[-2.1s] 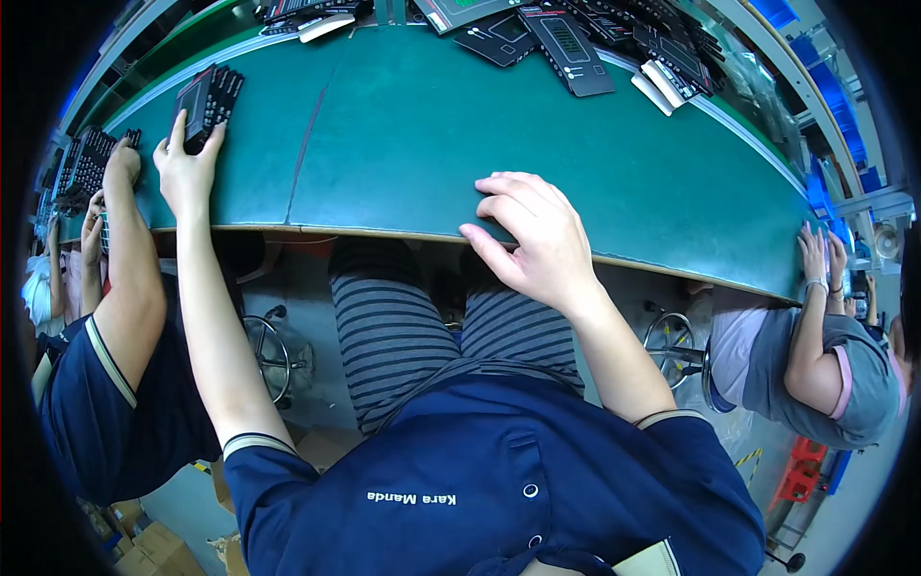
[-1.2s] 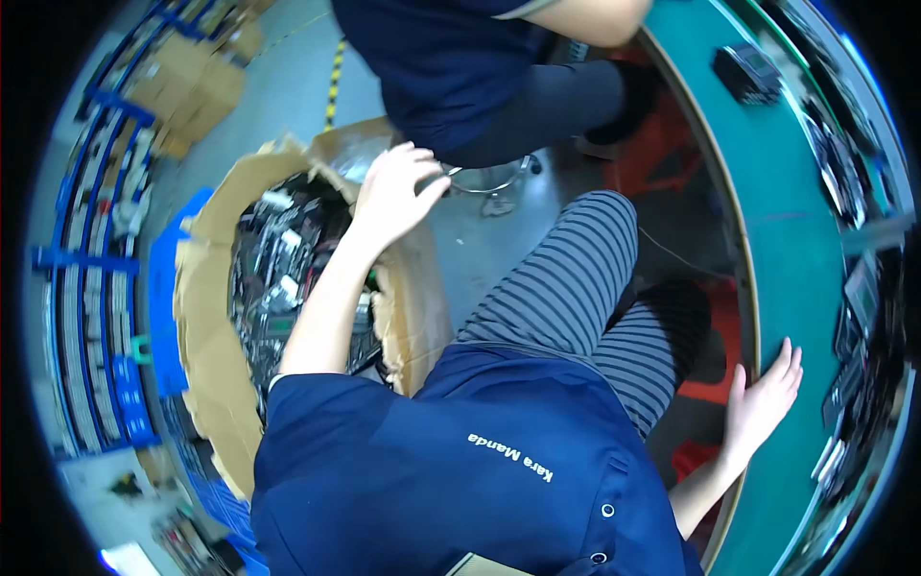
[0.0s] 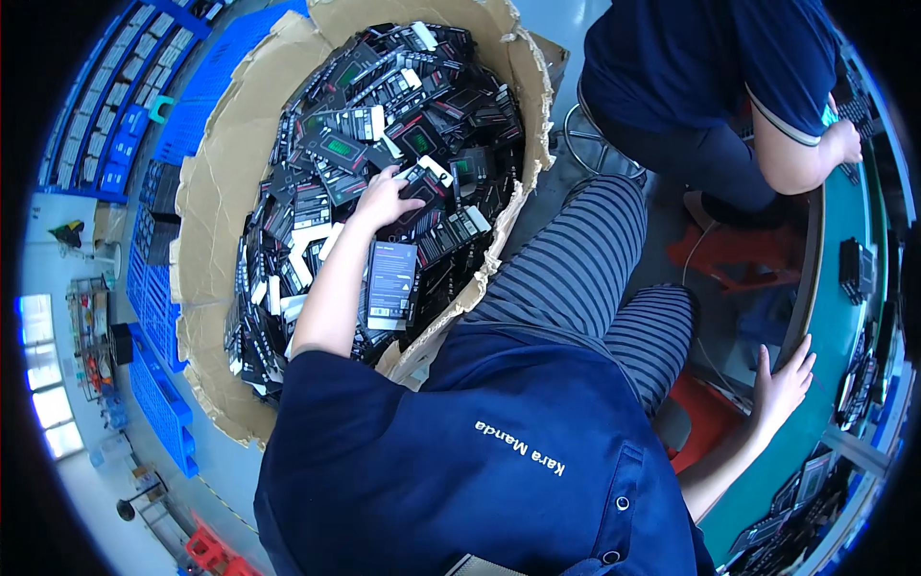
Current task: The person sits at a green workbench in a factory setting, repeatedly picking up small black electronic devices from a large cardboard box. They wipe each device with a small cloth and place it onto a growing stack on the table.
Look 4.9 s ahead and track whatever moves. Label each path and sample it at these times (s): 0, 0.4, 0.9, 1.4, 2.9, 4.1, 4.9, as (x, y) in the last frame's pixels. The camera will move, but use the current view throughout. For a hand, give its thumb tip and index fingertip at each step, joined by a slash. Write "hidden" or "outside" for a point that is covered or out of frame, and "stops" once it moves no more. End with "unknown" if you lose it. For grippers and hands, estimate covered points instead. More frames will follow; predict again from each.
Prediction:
bunch of empty black boxes: (417, 194) (413, 213) (422, 193) (428, 256) (452, 221) hidden (796, 513)
left hand: (420, 208)/(406, 192) (407, 241)/(398, 186) (415, 224)/(407, 178) (429, 273)/(412, 228) (453, 263)/(442, 215) (804, 280)/(881, 218) (759, 486)/(769, 507)
right hand: (768, 349)/(810, 335) (772, 339)/(813, 326) (773, 339)/(814, 326) (772, 338)/(814, 326) (773, 340)/(815, 326) (736, 390)/(775, 388) (679, 559)/(680, 569)

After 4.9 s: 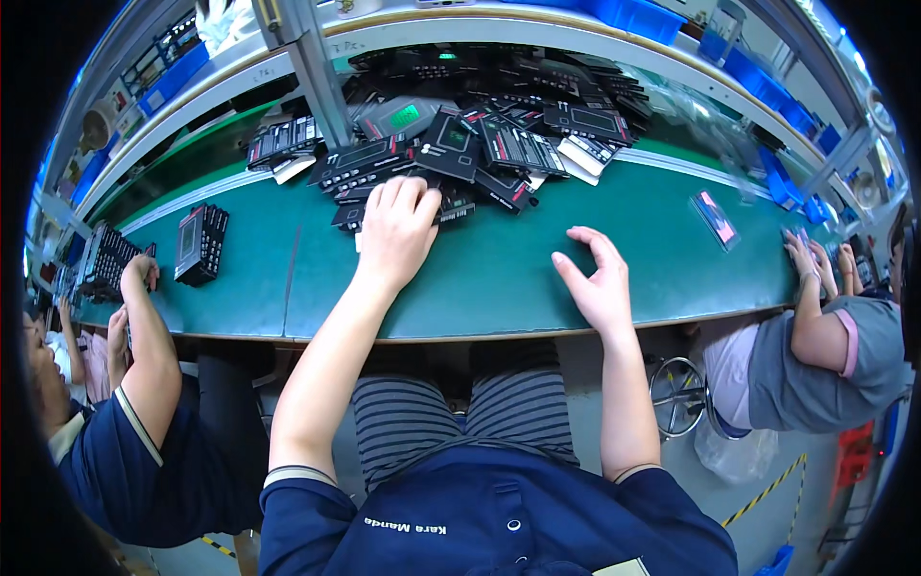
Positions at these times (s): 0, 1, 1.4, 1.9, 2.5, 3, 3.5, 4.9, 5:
bunch of empty black boxes: (410, 170) (377, 193) stops
black battery box: hidden (480, 288) (498, 302) (479, 249) (469, 279) (318, 285) (332, 282) stops
battery in clear plastic tray: (715, 219) (584, 262) (575, 272) hidden hidden hidden hidden hidden hidden
black battery box: (450, 145) (450, 145) (450, 145) (450, 145) (450, 145) (449, 146) (491, 321) (432, 300) (426, 296)
left hand: (429, 225)/(439, 195) (511, 348)/(481, 299) (491, 342)/(493, 290) (519, 295)/(464, 214) (461, 244)/(438, 233) (315, 281)/(290, 250) (458, 345)/(477, 291) (429, 262)/(394, 256) (420, 260)/(392, 251)
right hand: (563, 256)/(577, 235) (585, 284)/(605, 268) (578, 298)/(582, 263) (539, 263)/(521, 225) (485, 263)/(517, 243) (444, 225)/(454, 200) (642, 218)/(657, 203) (458, 268)/(446, 251) (459, 267)/(457, 251)

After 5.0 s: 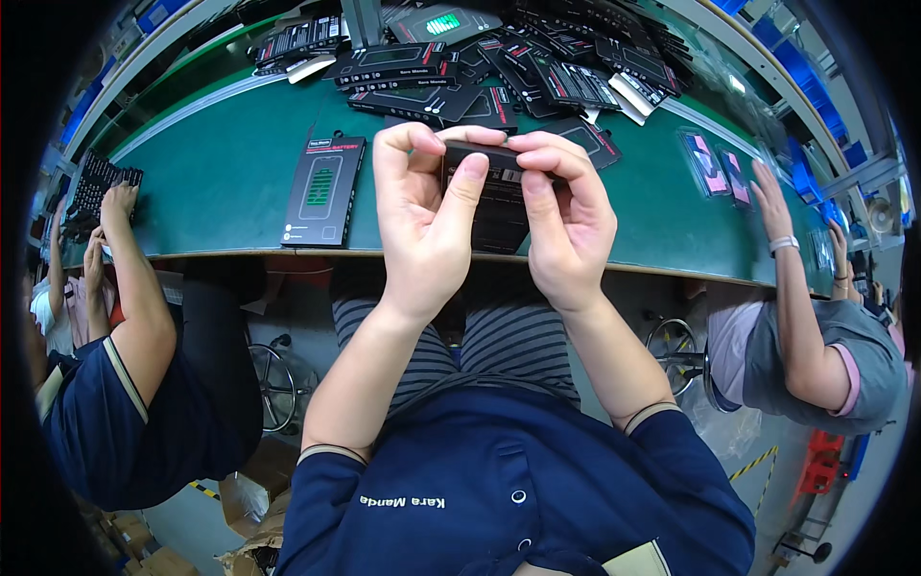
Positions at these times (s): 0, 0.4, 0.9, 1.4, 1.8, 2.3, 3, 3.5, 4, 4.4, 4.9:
black battery box: (494, 194) (502, 197) (308, 193) (338, 188) stops
black battery box: (578, 141) (578, 141) (558, 154) (570, 233) (473, 212) (482, 216) (482, 173) (362, 178) (299, 186) stops
battery in clear plastic tray: (704, 163) (704, 163) (704, 163) (700, 159) (605, 194) hidden hidden hidden hidden hidden hidden
black battery box: hidden hidden hidden hidden hidden hidden hidden hidden (429, 120) (488, 129) (527, 224)
battery in clear plastic tray: (735, 177) (735, 177) (735, 177) (735, 177) (735, 177) (735, 177) (735, 177) (735, 177) (735, 177) (731, 169) (625, 190)
left hand: (479, 157)/(445, 141) (467, 170)/(453, 159) (301, 187)/(274, 154) (534, 263)/(569, 246) (505, 202)/(488, 163) (514, 248)/(508, 163) (463, 128)/(443, 115) (341, 164)/(315, 124) (364, 196)/(335, 121) (483, 171)/(492, 121) (531, 248)/(529, 190)
right hand: (524, 171)/(525, 153) (489, 207)/(536, 173) (499, 212)/(539, 162) (675, 160)/(696, 147) (601, 218)/(621, 206) (554, 230)/(539, 181) (530, 136)/(540, 120) (409, 258)/(428, 241) (498, 202)/(495, 153) (715, 177)/(734, 169) (617, 227)/(642, 212)

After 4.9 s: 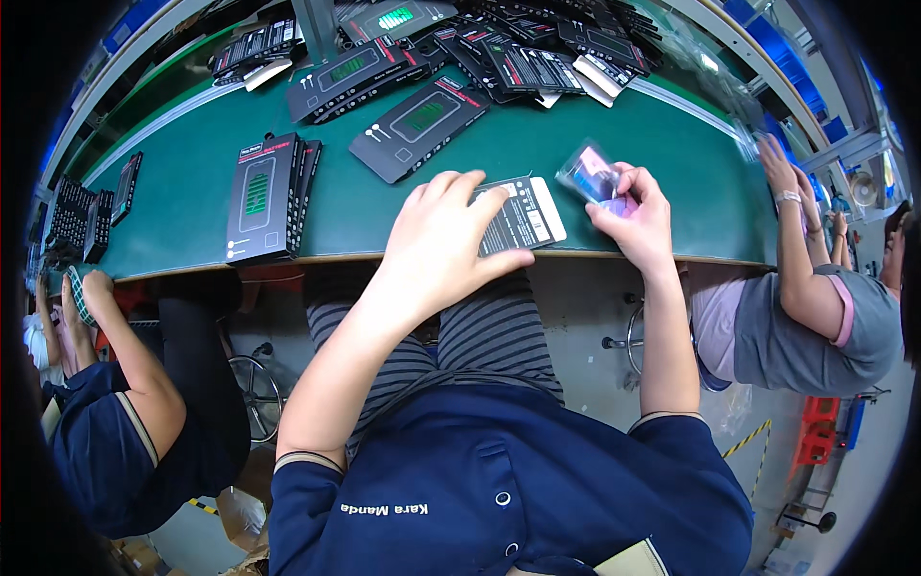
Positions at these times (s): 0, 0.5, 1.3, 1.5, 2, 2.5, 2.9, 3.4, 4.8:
black battery box: (497, 219) (486, 223) (479, 200) (481, 198) (263, 194) hidden hidden hidden hidden
stack of black battery boxes: hidden hidden hidden hidden (274, 199) (201, 171) (174, 162) (173, 162) (170, 174)
left hand: (502, 243)/(497, 184) (518, 251)/(510, 159) (470, 149)/(444, 145) (452, 157)/(426, 127) (246, 210)/(218, 187) (224, 198)/(181, 187) (193, 186)/(149, 179) (196, 186)/(149, 180) (382, 552)/(384, 555)
right hand: (591, 214)/(616, 198) (563, 233)/(539, 172) (514, 164)/(543, 146) (475, 207)/(527, 198) (464, 194)/(473, 185) (452, 217)/(463, 205) (454, 216)/(468, 205) (461, 210)/(476, 209) (289, 246)/(285, 230)

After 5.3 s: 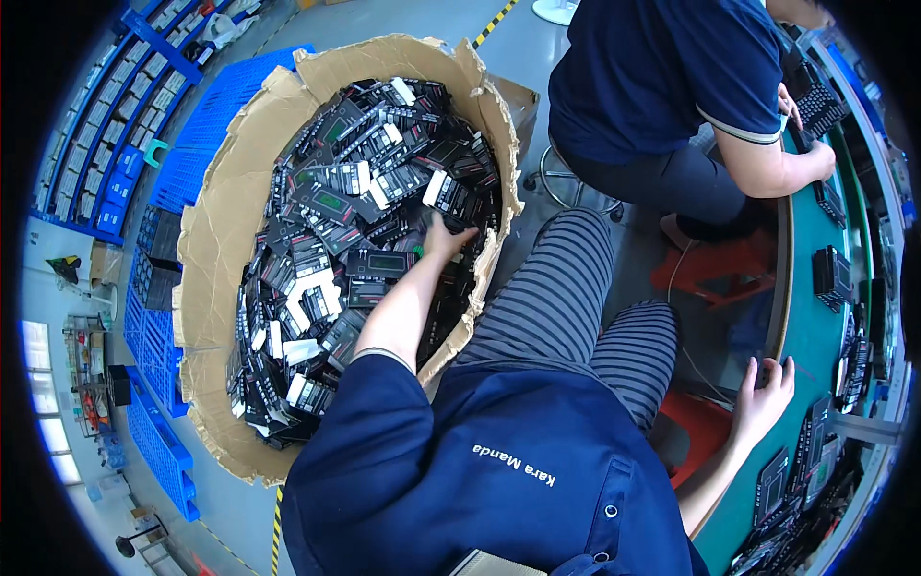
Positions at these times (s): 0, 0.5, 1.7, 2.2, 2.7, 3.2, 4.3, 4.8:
bunch of empty black boxes: (453, 202) (427, 201) (430, 183) (395, 180) (737, 185) (811, 499) (796, 503) (796, 503)
black battery box: hidden hidden hidden hidden hidden hidden (742, 557) (687, 565)
left hand: (474, 231)/(433, 212) (425, 195)/(416, 193) (407, 165)/(408, 170) (402, 168)/(382, 159) (716, 264)/(756, 242) (789, 504)/(815, 532) (677, 550)/(696, 566) (683, 545)/(691, 563)
right hand: (758, 362)/(769, 364) (753, 366)/(767, 370) (751, 369)/(766, 373) (748, 366)/(764, 371) (734, 389)/(753, 390) (716, 527)/(716, 530) outside outside

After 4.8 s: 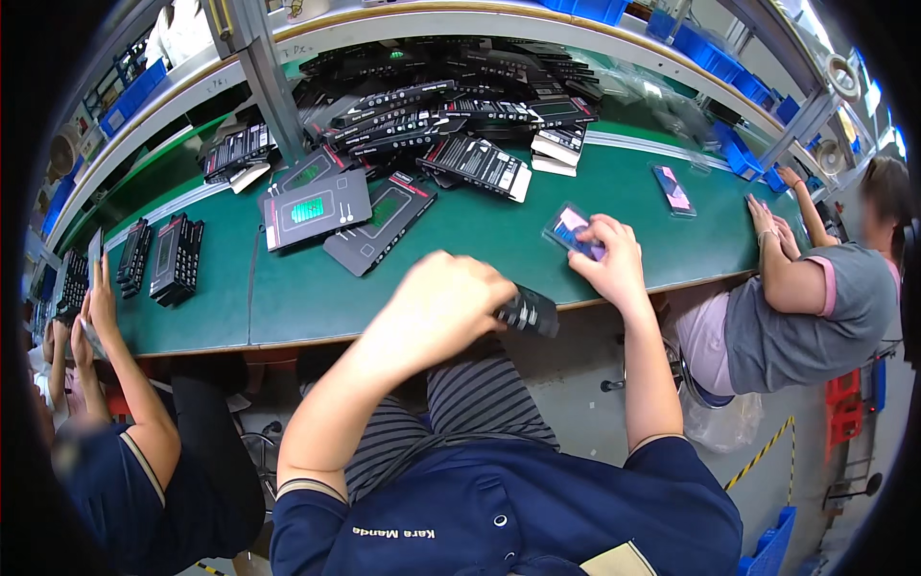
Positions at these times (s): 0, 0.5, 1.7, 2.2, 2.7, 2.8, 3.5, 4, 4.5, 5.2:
black battery box: (381, 223) (381, 223) (381, 223) (374, 224) (454, 289) (474, 298) (420, 287) (407, 240) (396, 262) (274, 280)
black battery box: (504, 302) (451, 281) (420, 264) (272, 323) (262, 306) (262, 306) (262, 306) (262, 306) (262, 306) hidden
battery in clear plastic tray: (576, 233) (536, 260) hidden hidden hidden hidden hidden hidden hidden hidden
battery in clear plastic tray: (673, 190) (673, 190) (673, 190) (673, 190) (673, 190) (591, 183) (510, 275) hidden hidden hidden
left hand: (486, 313)/(504, 278) (468, 314)/(449, 245) (417, 236)/(400, 232) (273, 327)/(237, 296) (414, 336)/(457, 295) (433, 333)/(475, 306) (443, 321)/(432, 249) (440, 258)/(365, 214) (357, 231)/(340, 222) (294, 309)/(252, 282)
right hand: (574, 258)/(586, 242) (539, 298)/(536, 262) (459, 239)/(476, 221) (368, 309)/(376, 267) (546, 249)/(531, 223) (572, 213)/(580, 188) (525, 308)/(517, 279) (433, 228)/(405, 204) (408, 235)/(418, 211) (335, 256)/(314, 196)

